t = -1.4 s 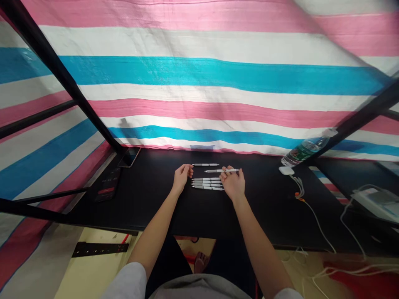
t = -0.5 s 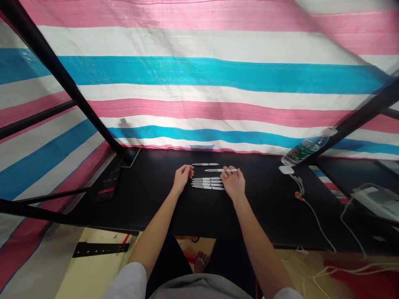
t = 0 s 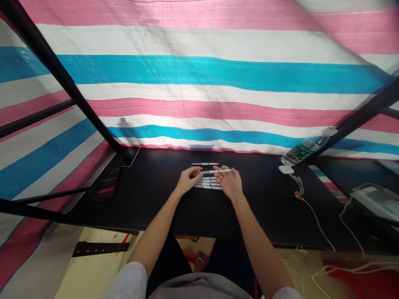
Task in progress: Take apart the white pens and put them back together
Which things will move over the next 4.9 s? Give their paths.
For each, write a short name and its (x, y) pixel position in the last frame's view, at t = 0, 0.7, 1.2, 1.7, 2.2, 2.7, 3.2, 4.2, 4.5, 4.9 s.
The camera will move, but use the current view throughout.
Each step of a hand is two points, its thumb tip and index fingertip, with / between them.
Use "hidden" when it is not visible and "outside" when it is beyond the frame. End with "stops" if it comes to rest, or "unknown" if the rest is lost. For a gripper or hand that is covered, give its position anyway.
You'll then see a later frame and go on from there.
white pen with grey grip: (216, 171) (209, 173) (208, 175) stops
white pen with grey grip: (205, 164) (205, 164) (205, 164) (205, 164) (206, 164) (208, 168) (210, 169) (208, 173) stops
left hand: (202, 173)/(202, 170) (198, 174)/(201, 175) (207, 189)/(209, 176) (200, 173)/(201, 167) (195, 168)/(198, 165) (197, 169)/(196, 165) (198, 169)/(199, 167) (200, 171)/(200, 170) (200, 171)/(200, 173) (202, 173)/(203, 170)
right hand: (230, 167)/(223, 168) (219, 173)/(216, 172) (220, 176)/(215, 175) (220, 175)/(217, 173) (217, 169)/(216, 162) (222, 168)/(222, 166) (223, 168)/(221, 169) (212, 176)/(210, 175) stops

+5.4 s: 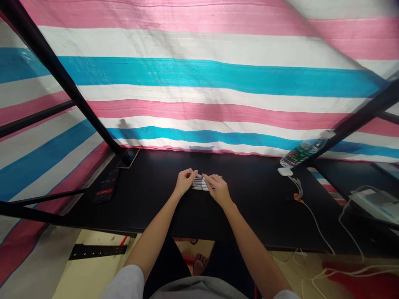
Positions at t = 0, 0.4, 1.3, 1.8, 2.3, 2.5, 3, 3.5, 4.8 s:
white pen with grey grip: (206, 177) (206, 176) (213, 181) (212, 179) (216, 179) (218, 174) (224, 174) (223, 174) (220, 174)
grey pen grip section: hidden hidden (182, 166) (192, 174) (182, 168) stops
thin pen ink refill: hidden hidden (203, 171) (203, 173) (198, 169) stops
left hand: (198, 170)/(193, 179) (200, 175)/(202, 171) (186, 166)/(185, 167) (199, 173)/(201, 173) (191, 165)/(191, 167) stops
right hand: (207, 180)/(201, 174) (208, 180)/(203, 173) (210, 179)/(205, 173) (208, 180)/(202, 173) (212, 177)/(210, 172) (218, 172)/(215, 168) (225, 169)/(221, 167) (224, 170)/(220, 168) (217, 174)/(217, 172)

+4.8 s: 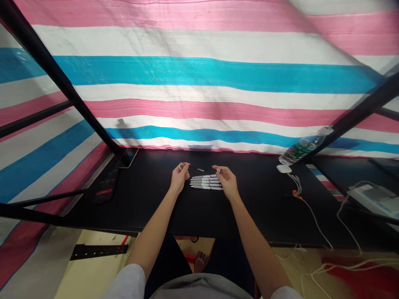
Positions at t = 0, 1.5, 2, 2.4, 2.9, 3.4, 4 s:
white pen with grey grip: (219, 172) (213, 181) (215, 180) (214, 180) (214, 180) (213, 181) (219, 176)
grey pen grip section: (181, 168) (182, 169) (182, 168) (183, 169) (184, 169) (186, 170) (189, 167)
thin pen ink refill: (195, 168) (197, 170) (200, 169) (199, 170) (199, 171) (201, 173) (209, 166)
left hand: (190, 163)/(189, 166) (190, 164)/(190, 169) (189, 163)/(186, 171) (193, 166)/(192, 168) (194, 167)/(192, 169) (197, 169)/(194, 172) (193, 166)/(195, 164)
right hand: (216, 172)/(216, 170) (211, 178)/(205, 176) (212, 178)/(208, 176) (211, 177)/(207, 176) (211, 177)/(206, 177) (210, 178)/(205, 177) (217, 174)/(212, 172)

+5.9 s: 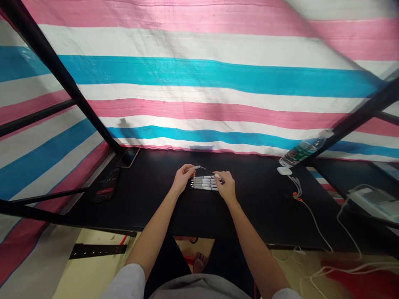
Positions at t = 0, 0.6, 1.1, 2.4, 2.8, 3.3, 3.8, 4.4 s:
white pen with grey grip: (220, 179) (219, 178) (217, 179) (213, 178) (208, 174) stops
left hand: (195, 168)/(194, 167) (197, 170)/(197, 168) (201, 174)/(201, 172) (197, 170)/(197, 169) stops

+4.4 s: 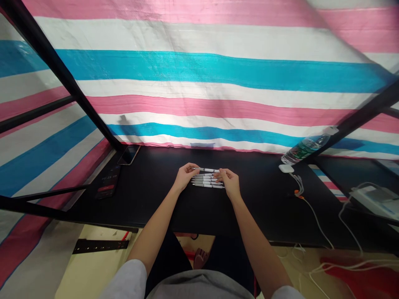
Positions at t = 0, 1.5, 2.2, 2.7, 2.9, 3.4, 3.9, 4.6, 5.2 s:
white pen with grey grip: (208, 169) (209, 169) (209, 169) (208, 169) (211, 169) (211, 169) (209, 169) (213, 169) (221, 169)
left hand: (200, 170)/(199, 168) (199, 168)/(198, 168) (198, 167)/(198, 169) (198, 167)/(198, 169) (200, 168)/(199, 171) (200, 168)/(199, 170) (199, 167)/(198, 171) (201, 169)/(200, 170) (193, 162)/(195, 165)
right hand: (220, 169)/(217, 172) (222, 168)/(220, 170) (222, 168)/(220, 169) (221, 168)/(220, 169) (223, 167)/(222, 167) (221, 168)/(220, 167) (221, 168)/(220, 168) (222, 167)/(221, 168) (238, 164)/(229, 165)

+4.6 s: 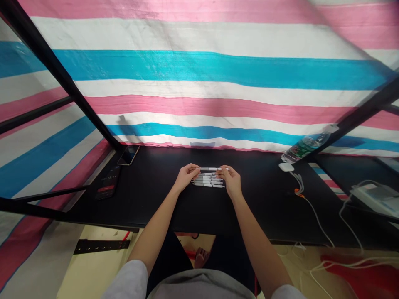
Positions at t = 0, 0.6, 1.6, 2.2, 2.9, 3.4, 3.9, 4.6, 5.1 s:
white pen with grey grip: (208, 174) (208, 174) (208, 174) (208, 174) (208, 174) (208, 174) (207, 173) (205, 165) (207, 165)
white pen with grey grip: (213, 169) (220, 168) (222, 167) (217, 168) (208, 170) (209, 170) (208, 171) (205, 162) (207, 163)
bunch of white pens: (208, 181) (208, 181) (208, 181) (208, 181) (208, 181) (208, 181) (207, 180) (205, 170) (206, 171)
left hand: (200, 169)/(200, 169) (192, 162)/(195, 164) (193, 163)/(195, 166) (200, 169)/(201, 166) (194, 170)/(197, 169) (199, 171)/(201, 170) (205, 186)/(208, 172) (203, 176)/(205, 163) (197, 175)/(199, 166)
right hand: (222, 166)/(221, 167) (237, 163)/(229, 165) (238, 166)/(232, 166) (233, 164)/(224, 164) (219, 171)/(218, 166) (215, 173)/(219, 165) (208, 185)/(209, 170) (206, 175)/(207, 162) (221, 172)/(220, 170)

